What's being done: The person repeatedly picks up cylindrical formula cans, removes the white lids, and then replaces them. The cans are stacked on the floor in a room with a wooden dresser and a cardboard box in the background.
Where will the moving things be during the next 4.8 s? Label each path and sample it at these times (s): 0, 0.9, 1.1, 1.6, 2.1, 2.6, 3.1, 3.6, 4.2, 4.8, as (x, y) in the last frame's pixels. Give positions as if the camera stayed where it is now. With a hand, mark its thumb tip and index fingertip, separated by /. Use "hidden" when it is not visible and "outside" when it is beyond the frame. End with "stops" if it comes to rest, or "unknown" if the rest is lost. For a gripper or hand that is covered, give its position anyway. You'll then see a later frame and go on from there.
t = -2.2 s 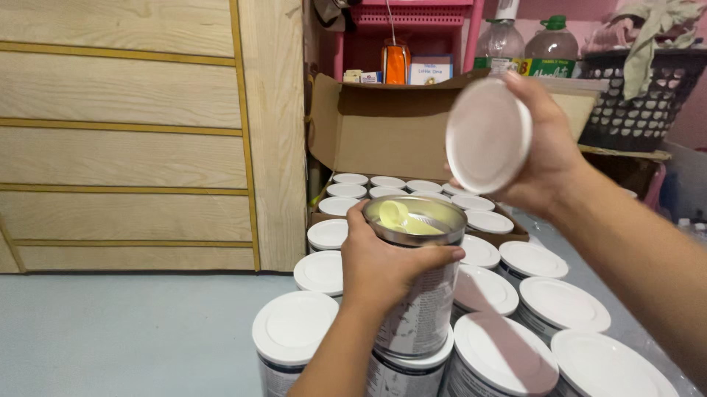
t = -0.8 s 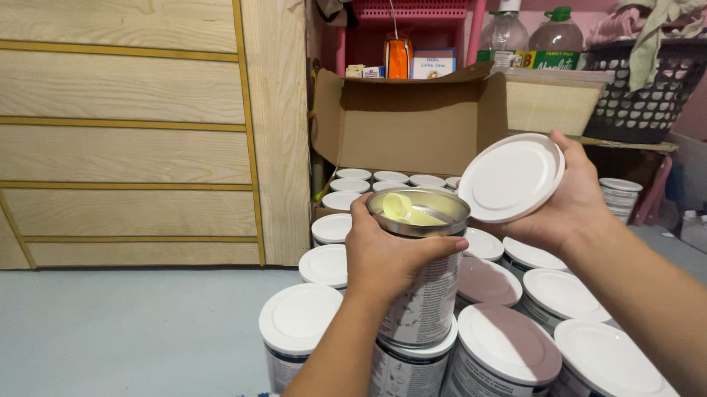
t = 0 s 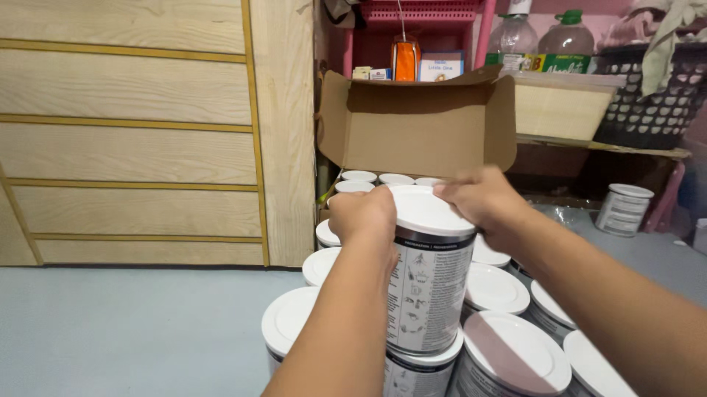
formula can with printed label: (425, 281) (426, 281) (429, 279) (424, 276) (429, 278) (413, 280) (443, 218) (425, 208) (411, 212) (397, 236)
white plastic lid: (425, 211) (430, 211) (433, 209) (427, 207) (433, 211) (411, 206) (451, 164) (425, 174) (407, 182) (409, 219)
formula can with printed label: (323, 247) (323, 247) (323, 247) (323, 247) (323, 247) (323, 247) (323, 247) (377, 232) (374, 234) (365, 234)
white plastic lid: (328, 233) (328, 233) (328, 233) (328, 233) (328, 233) (328, 233) (328, 233) (378, 213) (374, 215) (361, 220)
left hand: (388, 195)/(385, 206) (388, 197)/(384, 202) (386, 194)/(387, 203) (389, 194)/(383, 194) (400, 188)/(384, 194) (374, 176)/(379, 188) (361, 228)/(352, 233) (376, 224)/(335, 204) stops
right hand: (436, 186)/(435, 186) (421, 181)/(423, 189) (416, 180)/(421, 188) (422, 182)/(420, 194) (424, 213)/(424, 195) (399, 244)/(414, 195) (436, 187)/(459, 128) (417, 205)/(434, 154) (417, 214)/(400, 148) (404, 243)/(413, 195)

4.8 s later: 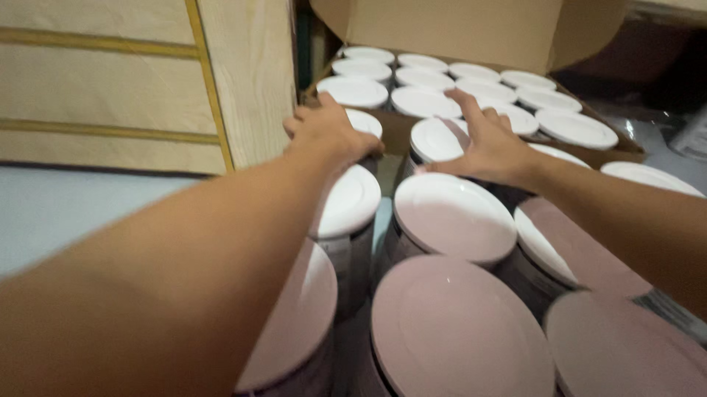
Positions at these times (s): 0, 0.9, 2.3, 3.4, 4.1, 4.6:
formula can with printed label: (418, 168) (589, 236) hidden hidden hidden hidden
white plastic lid: (442, 140) (583, 189) hidden hidden hidden hidden
left hand: (381, 152)/(320, 102) outside outside/(533, 29) outside/(501, 38) outside/(523, 64) outside/(533, 43)
right hand: (428, 180)/(451, 101) outside (555, 41)/(559, 68) unknown

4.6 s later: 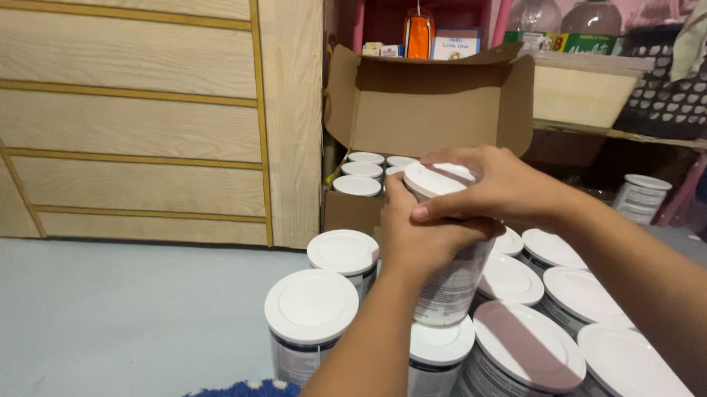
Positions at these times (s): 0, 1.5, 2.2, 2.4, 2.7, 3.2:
white plastic lid: (444, 182) (466, 131) (514, 143) (547, 163) (549, 191) (445, 144)
right hand: (422, 214)/(428, 177) (442, 168)/(462, 125) (518, 88)/(495, 106) (595, 108)/(529, 130) (593, 134)/(528, 165) (417, 160)/(436, 137)

